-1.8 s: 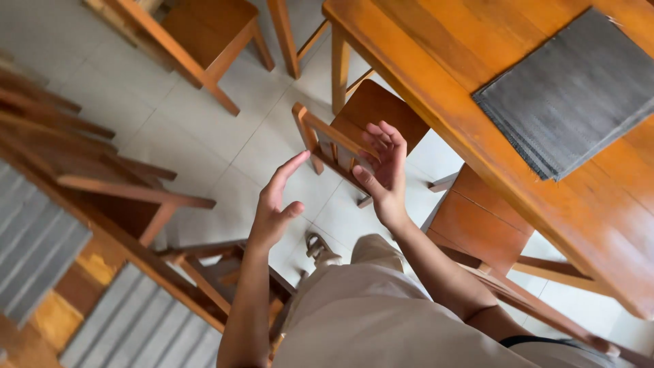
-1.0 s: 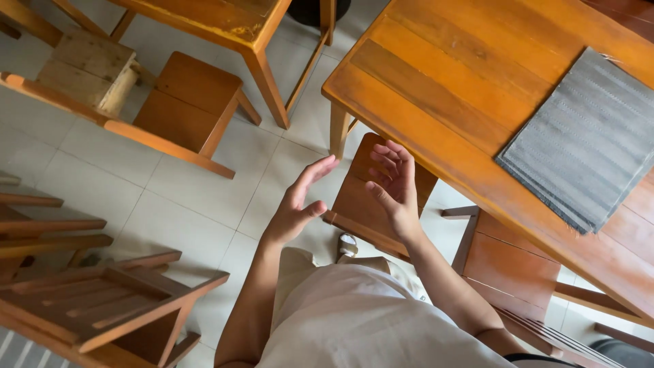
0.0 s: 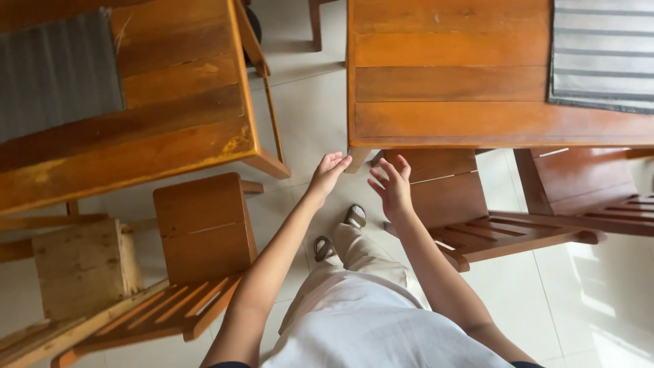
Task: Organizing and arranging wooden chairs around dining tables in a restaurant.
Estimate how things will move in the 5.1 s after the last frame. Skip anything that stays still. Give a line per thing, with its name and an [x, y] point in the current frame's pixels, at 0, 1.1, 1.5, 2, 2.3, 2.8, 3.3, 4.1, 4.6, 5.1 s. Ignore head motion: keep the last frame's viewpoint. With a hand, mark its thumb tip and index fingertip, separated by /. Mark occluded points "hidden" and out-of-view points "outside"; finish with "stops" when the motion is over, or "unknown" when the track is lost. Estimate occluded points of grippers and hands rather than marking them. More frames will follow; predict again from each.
glossy orange wooden dining table: [557, 46] [553, 59] [547, 66] [546, 92] [553, 113] [551, 121] [484, 104] stops
left hand: [348, 158]/[340, 153] [354, 132]/[355, 136] [358, 152]/[359, 155] [366, 193]/[367, 195] [373, 220]/[375, 221] [379, 235]/[378, 235] [377, 236]/[372, 218] [290, 240]/[292, 227] [242, 227]/[243, 213] [208, 189]/[214, 178]
right hand: [384, 163]/[398, 154] [374, 141]/[366, 146] [378, 159]/[370, 164] [386, 198]/[379, 200] [395, 221]/[388, 223] [398, 235]/[391, 237] [392, 247]/[404, 241] [319, 226]/[322, 212] [266, 210]/[265, 193] [239, 168]/[245, 151]

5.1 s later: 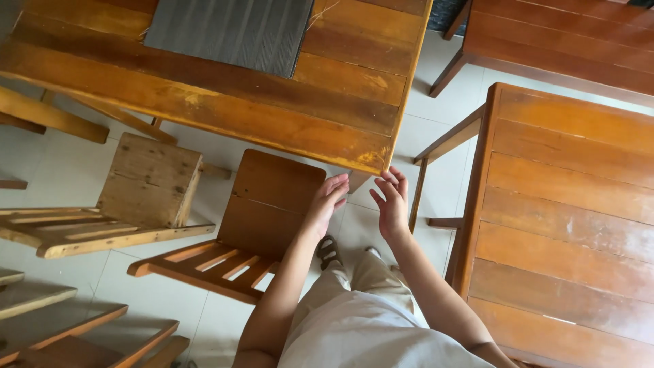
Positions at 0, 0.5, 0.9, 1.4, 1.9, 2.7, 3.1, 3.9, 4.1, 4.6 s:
worn wooden table with dark planks: [230, 41] [230, 41] [227, 38] [230, 46] [233, 63] [237, 89] [259, 108] [290, 143] stops
left hand: [344, 185]/[346, 176] [351, 168]/[337, 180] [352, 165]/[353, 168] [352, 167]/[354, 170] [338, 200]/[342, 204] [318, 246]/[320, 245] [321, 251]/[323, 250] [330, 257]/[319, 256] [343, 258]/[306, 259] [341, 257]/[307, 258]
right hand: [384, 183]/[391, 169] [389, 151]/[413, 143] [372, 152]/[392, 145] [372, 156]/[385, 155] [362, 193]/[374, 193] [343, 246]/[356, 241] [347, 252]/[360, 246] stops

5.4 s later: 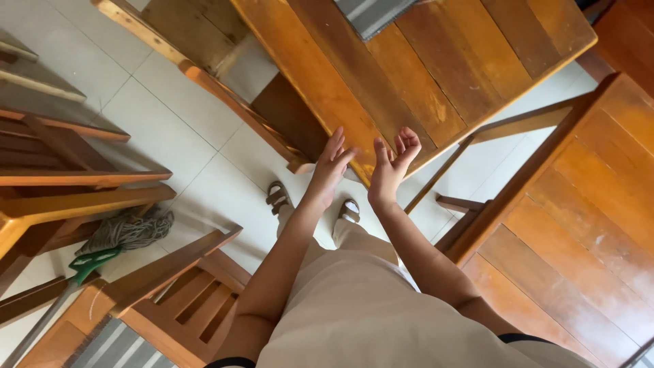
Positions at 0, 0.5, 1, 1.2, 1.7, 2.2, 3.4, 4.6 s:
left hand: [352, 148]/[339, 127] [249, 104]/[253, 87] [276, 110]/[286, 95] [291, 120]/[302, 102] [330, 139]/[338, 122] [362, 170]/[368, 156] [216, 98]/[232, 82] outside
right hand: [379, 141]/[404, 130] [299, 107]/[323, 97] [321, 115]/[348, 110] [341, 125]/[368, 121] [378, 152]/[404, 145] [388, 176]/[411, 169] [262, 111]/[276, 93] outside

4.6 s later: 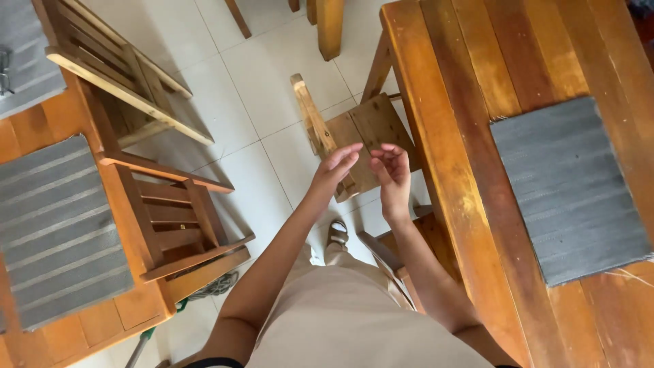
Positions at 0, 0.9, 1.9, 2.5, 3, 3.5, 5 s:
worn wooden table with dark planks: [562, 189] [562, 189] [562, 189] [562, 189] [562, 189] [562, 189] [482, 136]
left hand: [352, 154]/[361, 145] [233, 55]/[250, 56] outside outside outside outside [425, 19]/[421, 27]
right hand: [375, 160]/[383, 146] [265, 77]/[274, 62] outside outside outside outside/[487, 9] [421, 31]/[410, 42]

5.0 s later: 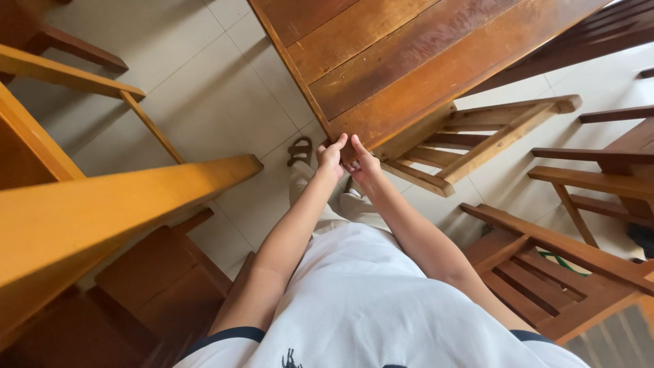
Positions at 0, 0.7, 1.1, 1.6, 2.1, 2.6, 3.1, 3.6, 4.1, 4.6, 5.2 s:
worn wooden table with dark planks: [439, 36] [456, 37] [465, 5] stops
left hand: [343, 133]/[340, 133] [358, 153]/[353, 152] [353, 156]/[350, 151] [339, 147]/[334, 130] [354, 124]/[364, 108] [347, 107]/[359, 96] [333, 70]/[344, 64] outside outside outside outside
right hand: [356, 136]/[354, 142] [374, 153]/[369, 157] [368, 157]/[365, 156] [351, 144]/[361, 126] [377, 124]/[397, 107] [363, 116]/[387, 108] [350, 80]/[371, 75] outside outside outside outside

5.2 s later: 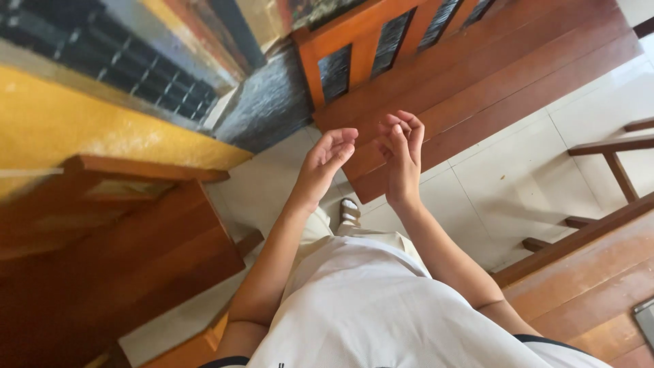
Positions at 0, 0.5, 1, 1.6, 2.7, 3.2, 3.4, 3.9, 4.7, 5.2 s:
reddish wooden bench with slatted back: [470, 77] [470, 77] [459, 67] [458, 79] [476, 92] [493, 106] [502, 113] [496, 136] [507, 145] [507, 145]
left hand: [351, 147]/[355, 134] [352, 47]/[356, 38] [332, 64]/[327, 45] [327, 58]/[325, 56] [343, 116]/[348, 95] [370, 144]/[374, 127] [389, 162]/[391, 145] [394, 179]/[393, 153] [393, 206]/[424, 186] [399, 271]/[434, 265]
right hand: [398, 126]/[400, 112] [390, 51]/[394, 47] [329, 18]/[349, 10] [334, 38]/[337, 54] [355, 88]/[347, 95] [383, 121]/[374, 129] [399, 138]/[390, 145] [402, 142]/[393, 148] [417, 201]/[431, 210] [415, 287]/[434, 305]

